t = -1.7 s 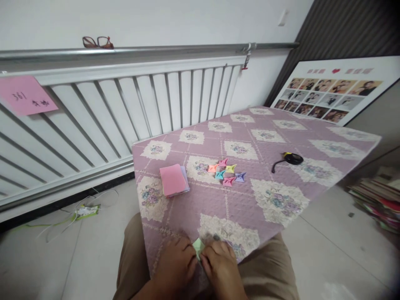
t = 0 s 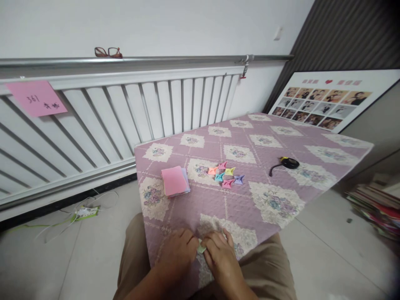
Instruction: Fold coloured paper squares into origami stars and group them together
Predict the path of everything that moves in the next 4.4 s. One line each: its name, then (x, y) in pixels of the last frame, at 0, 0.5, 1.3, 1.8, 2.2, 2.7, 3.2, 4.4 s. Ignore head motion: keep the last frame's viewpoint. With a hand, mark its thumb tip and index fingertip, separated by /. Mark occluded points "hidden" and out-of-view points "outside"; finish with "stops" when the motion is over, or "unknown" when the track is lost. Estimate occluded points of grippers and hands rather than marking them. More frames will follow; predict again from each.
left hand: (193, 246)/(194, 249) (193, 255)/(193, 260) (190, 250)/(190, 257) (191, 251)/(190, 257) (196, 254)/(196, 256) (198, 267)/(198, 258) (192, 263)/(195, 257) (185, 263)/(192, 261)
right hand: (208, 247)/(201, 248) (208, 257)/(203, 257) (205, 249)/(205, 253) (205, 248)/(206, 255) (207, 249)/(205, 253) (207, 269)/(199, 257) (203, 277)/(198, 257) (204, 255)/(202, 255)

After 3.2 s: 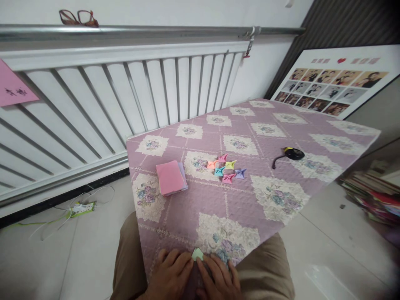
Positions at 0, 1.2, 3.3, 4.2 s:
light green origami star: (198, 255) (197, 259) (214, 221) (215, 219)
left hand: (191, 268)/(193, 260) (182, 267)/(190, 265) (207, 222)/(206, 220) (201, 220)/(202, 213)
right hand: (202, 280)/(197, 260) (203, 257)/(201, 258) (226, 222)/(223, 226) (228, 220)/(223, 222)

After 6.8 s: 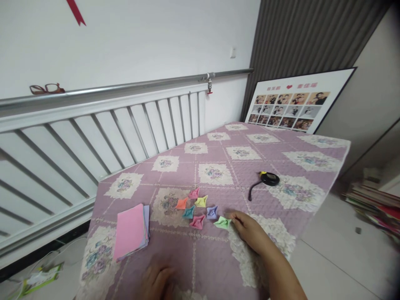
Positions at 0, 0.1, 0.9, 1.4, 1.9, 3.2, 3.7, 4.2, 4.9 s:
right hand: (232, 219)/(230, 223) (233, 219)/(231, 224) (232, 219)/(227, 220) (232, 220)/(225, 219) (229, 219)/(224, 220) (237, 213)/(233, 209) (245, 229)/(245, 225) (211, 259)/(213, 252) (208, 258)/(211, 251)

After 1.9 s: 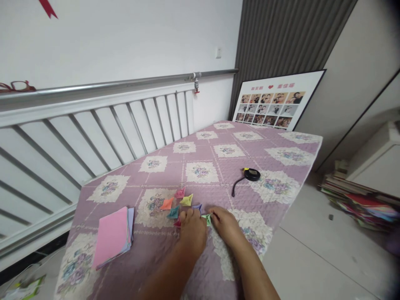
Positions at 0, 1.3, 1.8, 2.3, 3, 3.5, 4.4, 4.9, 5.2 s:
pink paper square: (111, 236) (111, 236) (111, 236) (111, 236) (110, 229) stops
right hand: (213, 215)/(207, 216) (220, 208)/(217, 205) (226, 223)/(227, 220) (193, 255)/(196, 249) stops

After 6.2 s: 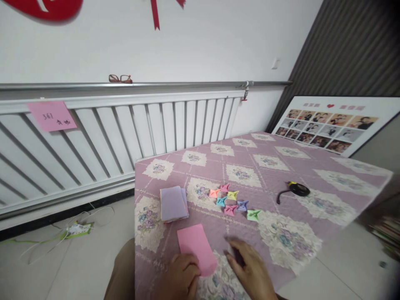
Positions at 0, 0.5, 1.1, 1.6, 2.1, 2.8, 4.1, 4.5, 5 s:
pink paper square: (196, 249) (202, 275) (200, 263) (199, 261) stops
left hand: (193, 274)/(202, 275) outside (182, 273)/(184, 277) (182, 271)/(182, 275) outside/(205, 265) outside/(204, 272) outside/(193, 278) outside/(188, 276) (182, 281)/(189, 266)
right hand: (229, 253)/(227, 241) (221, 287)/(208, 268) (212, 271)/(211, 265) (211, 264)/(214, 272) (211, 263)/(215, 273) (211, 263)/(215, 274) (205, 296)/(198, 280) (212, 287)/(209, 275) (199, 274)/(194, 269)

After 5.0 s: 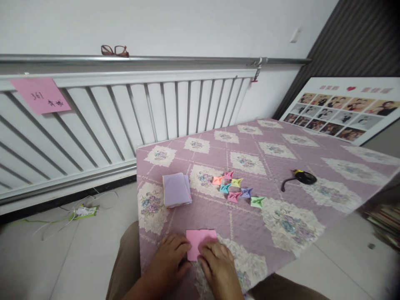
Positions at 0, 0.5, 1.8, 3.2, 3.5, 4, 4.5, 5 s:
left hand: (187, 261)/(193, 248) (188, 255)/(193, 252) (192, 255)/(193, 254) (188, 245)/(188, 249) (187, 243)/(187, 248) (184, 241)/(185, 245) (192, 261)/(199, 257) (195, 261)/(200, 254)
right hand: (203, 255)/(198, 251) (201, 257)/(199, 254) (203, 258)/(199, 256) (207, 253)/(205, 254) (207, 253)/(205, 254) (209, 254)/(199, 246) (210, 253)/(205, 238) (220, 251)/(221, 245)

